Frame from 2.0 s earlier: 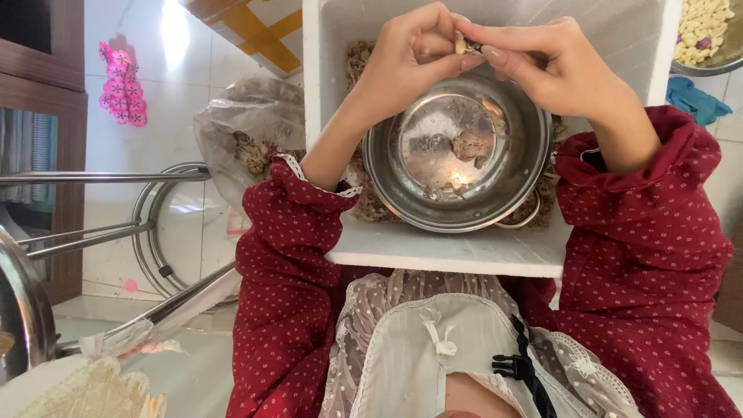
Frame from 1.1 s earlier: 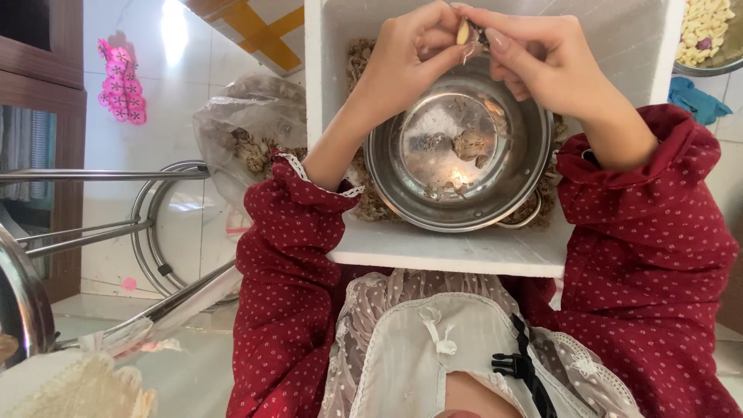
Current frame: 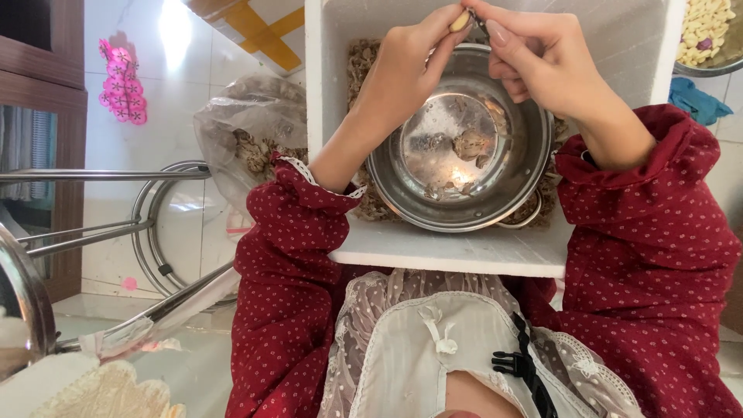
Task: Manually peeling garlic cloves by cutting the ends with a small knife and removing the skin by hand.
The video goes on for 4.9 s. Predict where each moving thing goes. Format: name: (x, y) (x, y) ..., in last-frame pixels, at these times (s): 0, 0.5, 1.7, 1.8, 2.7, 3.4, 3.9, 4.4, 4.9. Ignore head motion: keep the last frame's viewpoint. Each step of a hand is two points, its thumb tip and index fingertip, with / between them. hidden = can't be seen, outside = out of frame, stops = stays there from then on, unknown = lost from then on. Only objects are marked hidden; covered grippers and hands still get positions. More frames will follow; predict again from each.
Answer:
pale garlic clove: (460, 21) hidden (463, 5) (462, 4) (464, 6) (462, 10) (462, 20) (451, 3) (458, 4)
left hand: (461, 33)/(472, 20) (464, 19)/outside (451, 13)/outside (449, 13)/outside (450, 19)/outside (445, 14)/outside (453, 12)/(455, 8) (432, 2)/outside (442, 9)/(448, 7)
right hand: (495, 30)/(468, 1) (499, 18)/(469, 4) (493, 34)/outside (491, 36)/outside (491, 38)/outside (494, 36)/outside (495, 32)/outside (490, 41)/outside (488, 47)/outside

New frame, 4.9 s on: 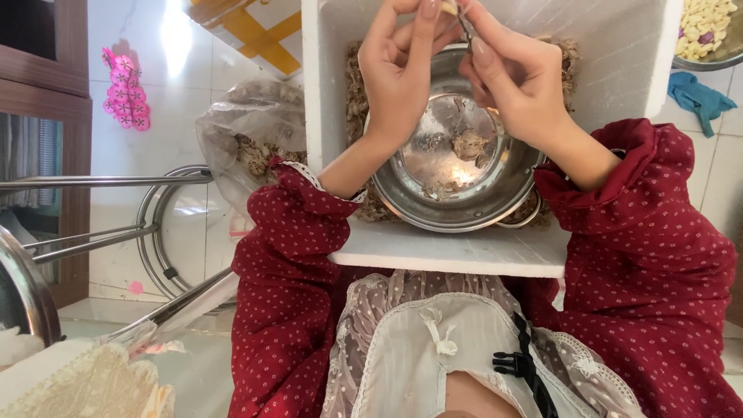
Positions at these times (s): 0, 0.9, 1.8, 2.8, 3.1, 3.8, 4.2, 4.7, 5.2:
pale garlic clove: (448, 7) (463, 23) (454, 20) (452, 17) (437, 8) (446, 14) (445, 14) (446, 15) (451, 15)
small wooden-handled knife: (466, 26) (477, 26) (469, 27) (498, 21) (479, 21) (461, 31) (457, 31) (459, 32) (469, 25)
left hand: (433, 12)/(439, 9) (473, 45)/(473, 2) (457, 32)/(461, 16) (461, 36)/(467, 4) (428, 7)/outside (432, 18)/(445, 15) (433, 17)/(446, 13) (434, 18)/(446, 16) (439, 18)/(447, 10)
right hand: (480, 49)/(467, 1) (488, 36)/(471, 0) (483, 37)/(463, 6) (507, 12)/(498, 55) (492, 29)/outside (472, 46)/(456, 7) (469, 45)/(452, 12) (471, 45)/(451, 11) (481, 38)/outside

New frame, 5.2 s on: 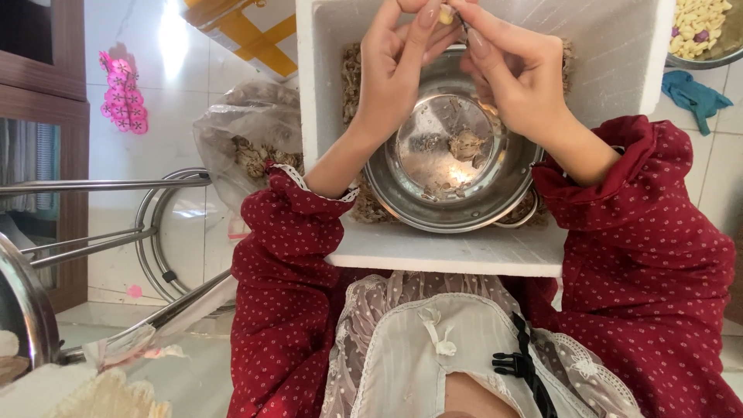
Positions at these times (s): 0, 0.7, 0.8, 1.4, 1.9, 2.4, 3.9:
left hand: (433, 18)/(442, 11) (431, 15)/outside (434, 16)/outside (439, 18)/(445, 8) (439, 20)/(444, 14) (439, 20)/(445, 9) (442, 17)/(449, 25)

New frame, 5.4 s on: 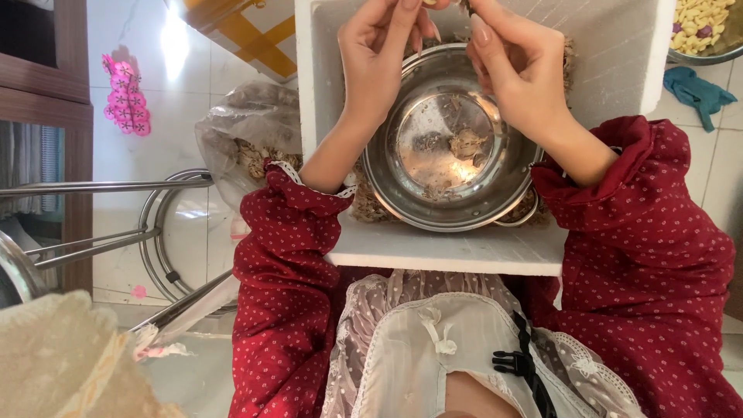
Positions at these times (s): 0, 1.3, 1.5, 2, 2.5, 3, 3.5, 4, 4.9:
pale garlic clove: (430, 2) (439, 8) (444, 10) (444, 8) (445, 10) (445, 13) (447, 12) (440, 9) (433, 12)
small wooden-handled knife: (468, 9) (466, 16) (459, 21) (459, 24) (459, 22) (457, 21) (458, 19) (466, 11) (449, 25)
left hand: (412, 1)/(437, 2) (447, 21)/outside (447, 23)/(441, 3) (446, 24)/(439, 0) (454, 29)/outside (454, 33)/outside (456, 35)/outside (449, 27)/outside (437, 25)/(429, 15)
right hand: (480, 26)/outside (475, 33)/outside (468, 39)/outside (463, 40)/outside (464, 38)/outside (466, 35)/outside (469, 32)/outside (476, 27)/outside (461, 41)/(445, 1)

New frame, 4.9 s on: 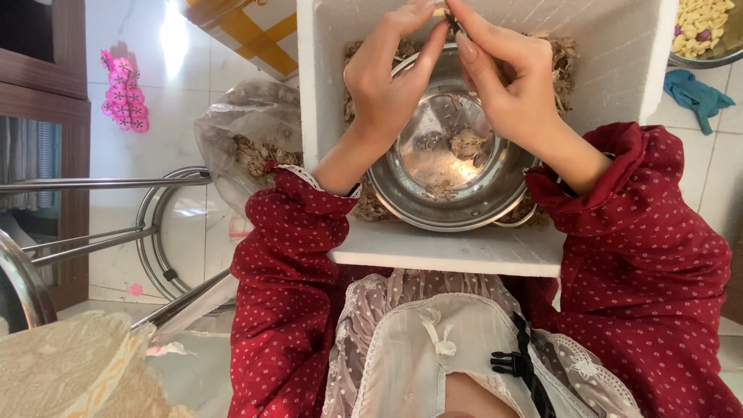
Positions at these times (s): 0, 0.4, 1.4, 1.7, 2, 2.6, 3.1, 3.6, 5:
left hand: (442, 24)/(435, 14) (442, 22)/(433, 14) (446, 28)/(442, 23) (446, 29)/(443, 21) (451, 32)/(439, 6) (431, 27)/(445, 11) (422, 23)/(441, 7) (424, 21)/outside (462, 32)/(458, 30)
right hand: (466, 41)/(451, 0) (468, 42)/(453, 2) (464, 43)/(450, 6) (466, 42)/(453, 6) (467, 36)/outside (469, 46)/(455, 7) (475, 44)/(467, 5) (480, 43)/outside (474, 37)/(455, 4)

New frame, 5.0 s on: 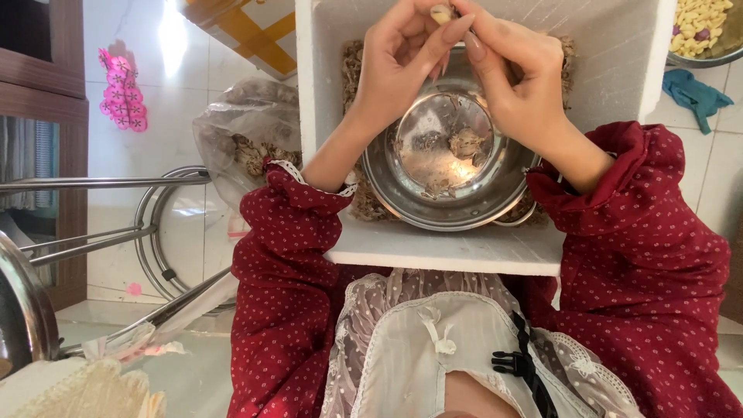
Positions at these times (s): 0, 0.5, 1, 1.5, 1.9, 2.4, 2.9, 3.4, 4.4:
pale garlic clove: (440, 14) (438, 15) (437, 16) (449, 27) hidden hidden hidden hidden hidden
small wooden-handled knife: hidden (497, 7) (484, 9) (502, 10) (515, 40) (527, 31) (544, 29) (538, 37) (519, 59)
unpeeled garlic bulb: (466, 142) (466, 142) (466, 142) (466, 142) (466, 142) (466, 142) (466, 142) (467, 123) (472, 70)
left hand: (462, 30)/(457, 28) (461, 31)/(454, 22) (456, 25)/(434, 24) (453, 27)/(434, 33) (466, 40)/(456, 49) (478, 76)/(468, 43) (466, 143)/(482, 111) (468, 158)/(496, 122) (487, 85)/(480, 41)
right hand: (473, 35)/(455, 2) (501, 8)/(510, 52) (486, 13)/(472, 22) (493, 9)/(503, 54) (476, 27)/(493, 43) (502, 32)/(522, 42) (531, 39)/(560, 41) (694, 14)/(729, 51) (479, 54)/(480, 18)

